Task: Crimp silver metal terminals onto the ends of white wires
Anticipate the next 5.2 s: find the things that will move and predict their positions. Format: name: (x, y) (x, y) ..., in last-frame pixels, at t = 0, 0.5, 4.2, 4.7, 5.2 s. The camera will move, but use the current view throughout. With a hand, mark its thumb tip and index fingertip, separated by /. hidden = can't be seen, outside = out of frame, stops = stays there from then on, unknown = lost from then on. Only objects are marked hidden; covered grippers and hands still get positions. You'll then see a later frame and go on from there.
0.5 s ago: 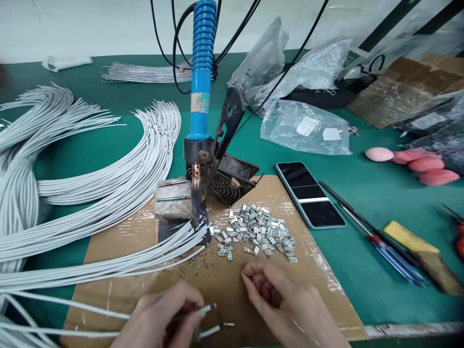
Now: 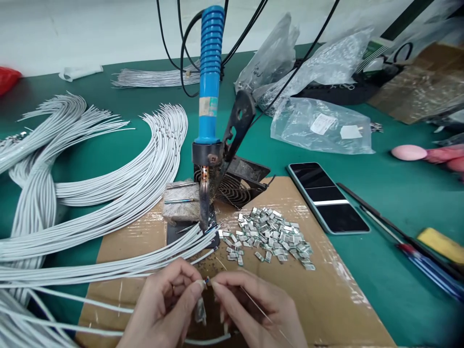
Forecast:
small bunch of white wires: (116, 311) (112, 312) hidden hidden (109, 301)
right hand: (209, 281)/(204, 288) (208, 281)/(199, 278) (203, 280)/(192, 276) (209, 285)/(193, 277) (213, 266)/(211, 271)

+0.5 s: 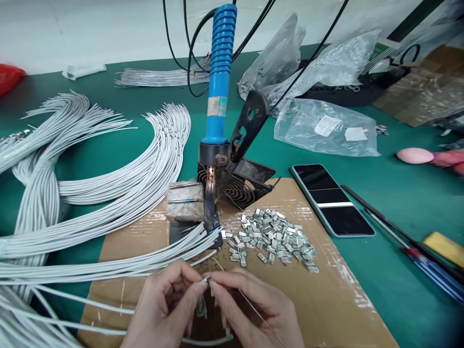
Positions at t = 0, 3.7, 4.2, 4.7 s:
thin solder wire: (254, 309) (257, 307) (260, 311) (268, 302)
small bunch of white wires: (116, 311) hidden hidden (113, 300)
right hand: (212, 282)/(203, 279) (207, 280)/(196, 276) (213, 286)/(197, 278) (217, 267)/(215, 272)

